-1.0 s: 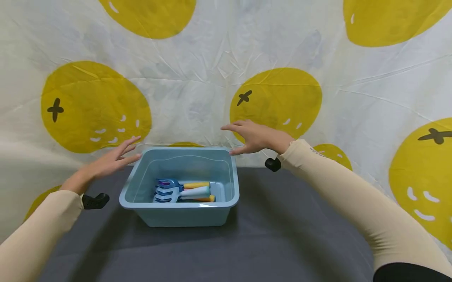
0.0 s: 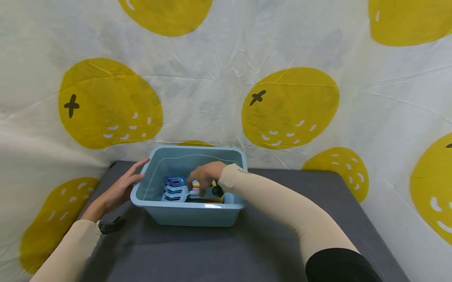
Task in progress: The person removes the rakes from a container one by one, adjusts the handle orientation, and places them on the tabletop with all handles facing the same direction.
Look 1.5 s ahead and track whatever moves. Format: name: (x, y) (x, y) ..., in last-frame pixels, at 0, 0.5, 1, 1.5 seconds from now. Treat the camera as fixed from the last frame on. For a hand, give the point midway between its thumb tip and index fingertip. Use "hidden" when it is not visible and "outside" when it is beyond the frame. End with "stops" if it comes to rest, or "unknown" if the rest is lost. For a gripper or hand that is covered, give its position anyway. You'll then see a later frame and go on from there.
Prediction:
light blue rake with white handle: (189, 192) (190, 192) (195, 179) (230, 148)
right hand: (198, 195) (201, 193) (205, 180) (242, 153)

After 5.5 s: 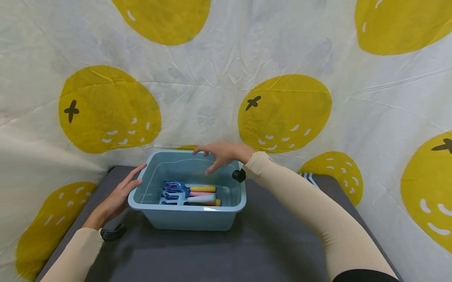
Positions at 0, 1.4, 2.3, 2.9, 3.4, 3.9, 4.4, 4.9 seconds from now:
light blue rake with white handle: (187, 200) (186, 199) (190, 183) (215, 153) (264, 155) (288, 175) (296, 192) (299, 196)
right hand: (203, 165) (198, 202) (201, 185) (226, 160) (273, 163) (296, 182) (302, 197) (306, 201)

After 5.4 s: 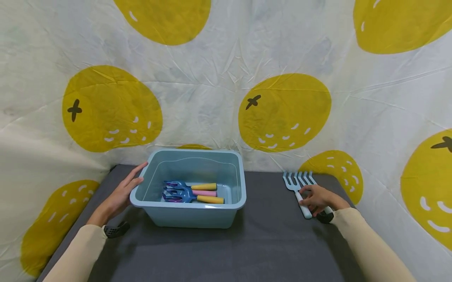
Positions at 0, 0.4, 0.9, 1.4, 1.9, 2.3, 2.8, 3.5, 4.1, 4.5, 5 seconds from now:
dark blue rake with yellow handle: (190, 186) (190, 186) (190, 186) (190, 186) (190, 186) (190, 186) (185, 185) (181, 177) (189, 158) (215, 141) (248, 140)
right hand: (306, 199) (302, 183) (269, 155) (222, 158) (200, 177) (196, 186) (200, 188) (195, 181) (205, 164) (229, 148) (259, 149)

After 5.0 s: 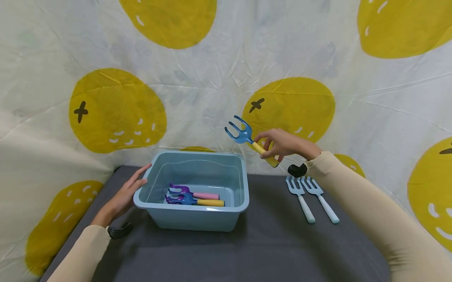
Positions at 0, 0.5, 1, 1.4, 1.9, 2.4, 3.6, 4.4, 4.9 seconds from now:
dark blue rake with yellow handle: (252, 143) (270, 155) (278, 180) (282, 193) (284, 196) (284, 195) (284, 187) stops
right hand: (262, 151) (278, 164) (284, 187) (287, 199) (290, 202) (290, 202) (265, 160) (206, 176) (200, 196)

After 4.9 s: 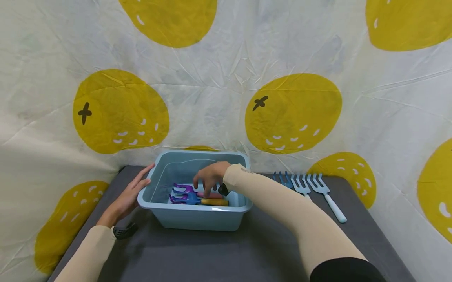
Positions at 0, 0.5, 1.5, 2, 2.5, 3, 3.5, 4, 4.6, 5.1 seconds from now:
blue claw rake with yellow handle: (199, 201) (199, 201) (200, 202) (198, 194) (203, 175) (226, 163) (277, 163) (326, 189) (349, 221) (354, 246)
right hand: (203, 196) (205, 203) (210, 206) (207, 197) (212, 178) (236, 168) (286, 169) (336, 195) (358, 228) (366, 252)

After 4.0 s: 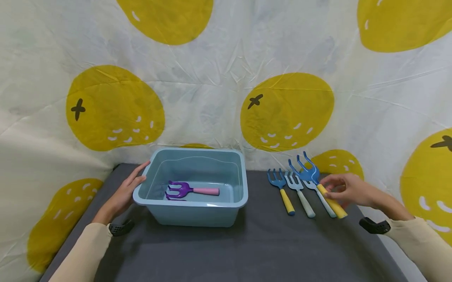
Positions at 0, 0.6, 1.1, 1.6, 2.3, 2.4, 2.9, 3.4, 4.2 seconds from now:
blue claw rake with yellow handle: (318, 185) (339, 216) (345, 239) (348, 247) (348, 248) (348, 248) (342, 245) stops
right hand: (328, 192) (349, 223) (357, 246) (358, 256) unknown

